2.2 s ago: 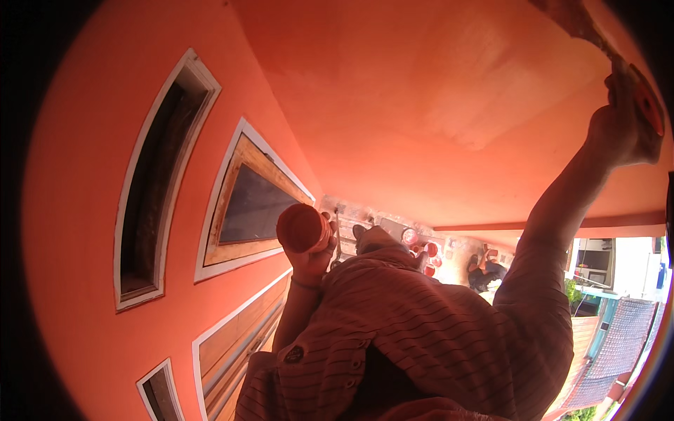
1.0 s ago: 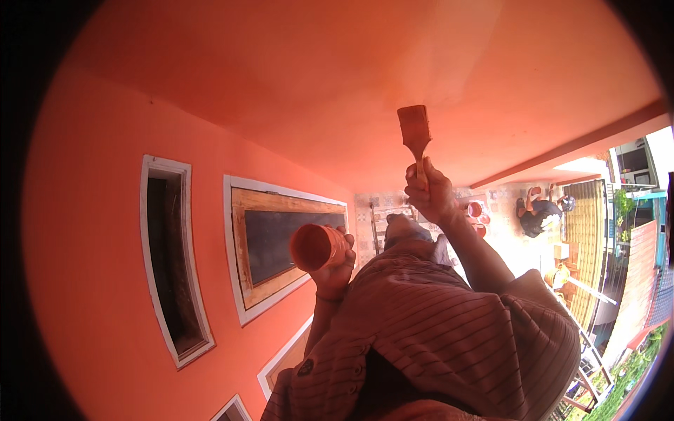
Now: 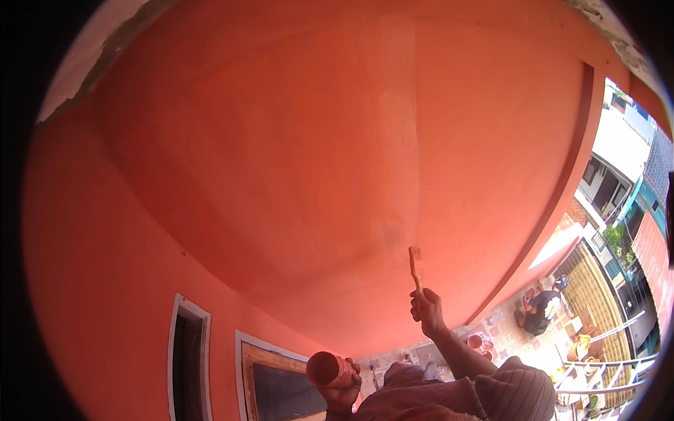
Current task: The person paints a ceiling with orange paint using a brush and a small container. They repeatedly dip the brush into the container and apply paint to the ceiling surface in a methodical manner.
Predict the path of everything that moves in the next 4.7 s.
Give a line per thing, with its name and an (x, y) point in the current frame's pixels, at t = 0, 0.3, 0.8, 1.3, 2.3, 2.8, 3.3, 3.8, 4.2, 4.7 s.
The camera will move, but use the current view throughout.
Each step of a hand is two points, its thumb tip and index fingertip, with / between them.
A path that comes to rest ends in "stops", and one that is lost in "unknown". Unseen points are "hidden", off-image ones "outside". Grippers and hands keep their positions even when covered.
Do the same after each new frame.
orange-handled paintbrush: (417, 278) (415, 284) (407, 308) (405, 310) (505, 122) (514, 55) (524, 70) (474, 199) (427, 275) (425, 271)
right hand: (420, 286)/(413, 297) (416, 297)/(422, 289) (415, 305)/(410, 311) (410, 314)/(406, 313) (530, 142)/(521, 132) (530, 66)/(527, 65) (540, 84)/(535, 84) (500, 205)/(488, 204) (445, 270)/(440, 272) (439, 262)/(438, 260)

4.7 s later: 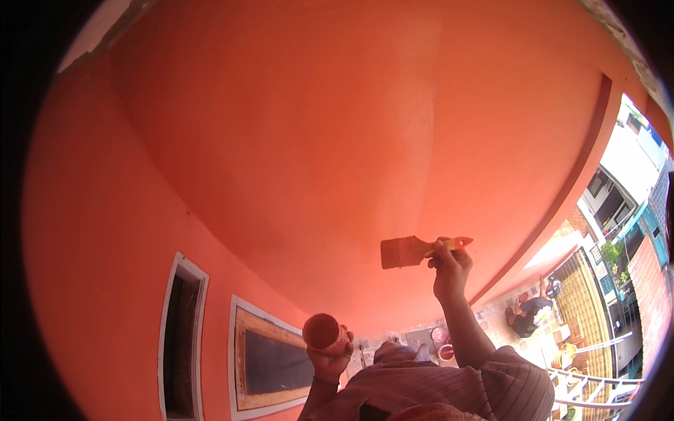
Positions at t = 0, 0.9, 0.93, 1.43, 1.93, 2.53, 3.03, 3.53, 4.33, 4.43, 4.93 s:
orange-handled paintbrush: (425, 249) (354, 319) (353, 320) (361, 309) (373, 295) (377, 285) (488, 71) outside outside outside (570, 3)
small orange paint cup: (324, 334) (351, 328) (352, 328) (351, 325) (346, 324) (349, 320) (341, 330) (333, 330) (331, 324) stops
left hand: (313, 331)/(329, 321) (322, 319)/(342, 307) (323, 320)/(344, 308) (322, 320)/(340, 308) (321, 319)/(337, 307) (323, 316)/(336, 302) (324, 325)/(344, 317) (318, 326)/(335, 319) (317, 319)/(335, 313) stops
right hand: (440, 242)/(439, 240) (362, 321)/(361, 311) (360, 323)/(359, 313) (364, 308)/(362, 300) (382, 280)/(384, 276) (398, 264)/(385, 275) (512, 86)/(503, 79) outside outside outside (579, 0)/(573, 3)

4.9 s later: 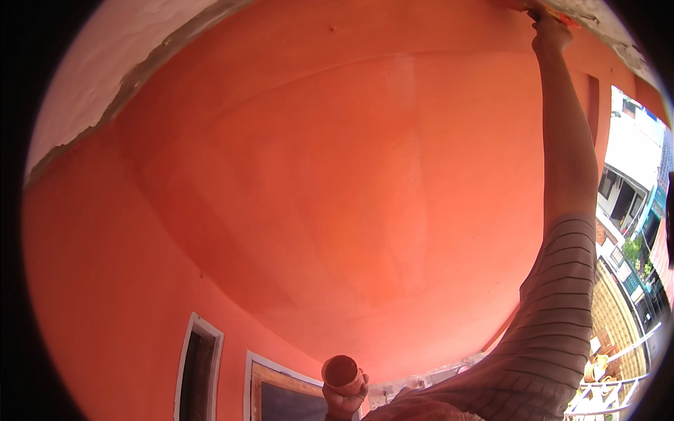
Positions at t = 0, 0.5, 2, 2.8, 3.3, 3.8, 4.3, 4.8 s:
orange-handled paintbrush: (535, 8) (532, 5) (436, 2) (565, 32) (490, 23) (469, 24) (478, 43) (456, 36)
small orange paint cup: (342, 375) (338, 369) (332, 384) (329, 379) (330, 381) stops
left hand: (328, 370)/(346, 365) (324, 364)/(342, 361) (318, 382)/(335, 376) (317, 375)/(335, 370) (317, 378)/(335, 372) (327, 376)/(343, 368) (323, 379)/(341, 371) (320, 377)/(339, 371)
right hand: (543, 2)/(539, 8) (533, 6)/(532, 4) outside (555, 27)/(560, 29) (493, 11)/(501, 12) (452, 11)/(458, 7) (489, 52)/(489, 45) (470, 30)/(469, 25)

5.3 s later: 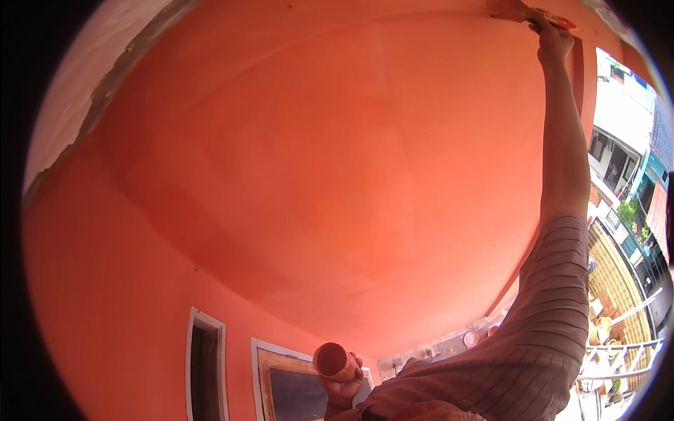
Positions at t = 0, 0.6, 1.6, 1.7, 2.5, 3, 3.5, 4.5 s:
orange-handled paintbrush: (530, 14) (500, 20) hidden hidden outside outside (360, 5) (443, 11)
small orange paint cup: (334, 362) (339, 351) (332, 356) (332, 356) (330, 363) (327, 377) (331, 374) (329, 367)
left hand: (321, 359)/(338, 350) (325, 346)/(344, 339) (319, 353)/(337, 345) (320, 353)/(338, 345) (319, 362)/(330, 352) (316, 376)/(329, 365) (317, 372)/(331, 360) (316, 365)/(331, 354)
right hand: (537, 11)/(537, 10) (499, 21)/(502, 19) outside outside outside outside (367, 18)/(351, 7) (439, 25)/(436, 17)

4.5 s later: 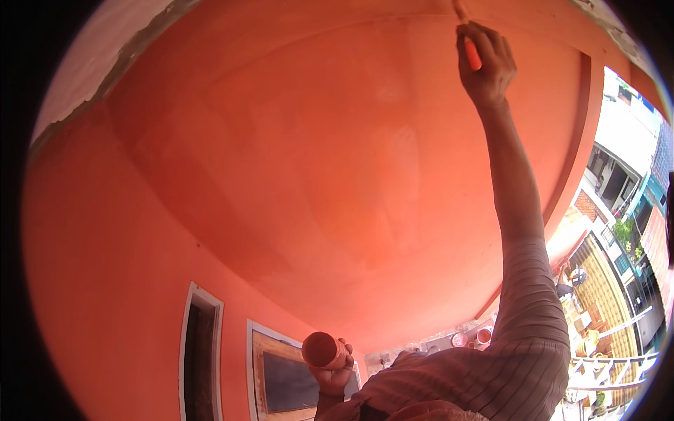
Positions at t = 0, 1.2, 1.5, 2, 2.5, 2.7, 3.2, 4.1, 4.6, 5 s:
orange-handled paintbrush: (463, 21) (559, 30) (467, 36) (441, 42) (513, 35) (488, 57) (514, 61) (475, 89) (442, 58) (431, 63)
right hand: (458, 33)/(456, 25) (556, 28)/(559, 27) (466, 46)/(466, 41) (447, 59)/(446, 53) (510, 39)/(510, 36) (487, 65)/(487, 63) (511, 69)/(512, 65) (484, 92)/(488, 92) (432, 55)/(444, 61) (425, 62)/(438, 59)

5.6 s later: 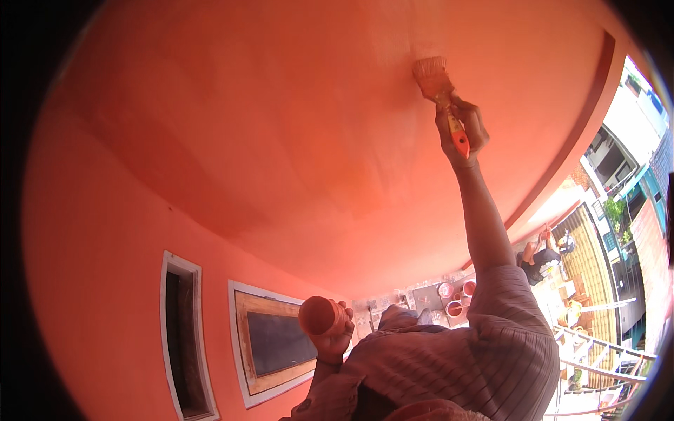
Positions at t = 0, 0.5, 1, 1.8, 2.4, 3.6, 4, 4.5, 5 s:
orange-handled paintbrush: (443, 99) (435, 191) (460, 101) (439, 167) (428, 203) (442, 117) (519, 44) (459, 39) (497, 52)
right hand: (439, 104)/(452, 111) (433, 187)/(436, 188) (456, 94)/(461, 97) (435, 160)/(439, 166) (426, 196)/(430, 201) (436, 105)/(446, 113) (488, 28)/(492, 43) (455, 27)/(463, 36) (498, 48)/(501, 44)

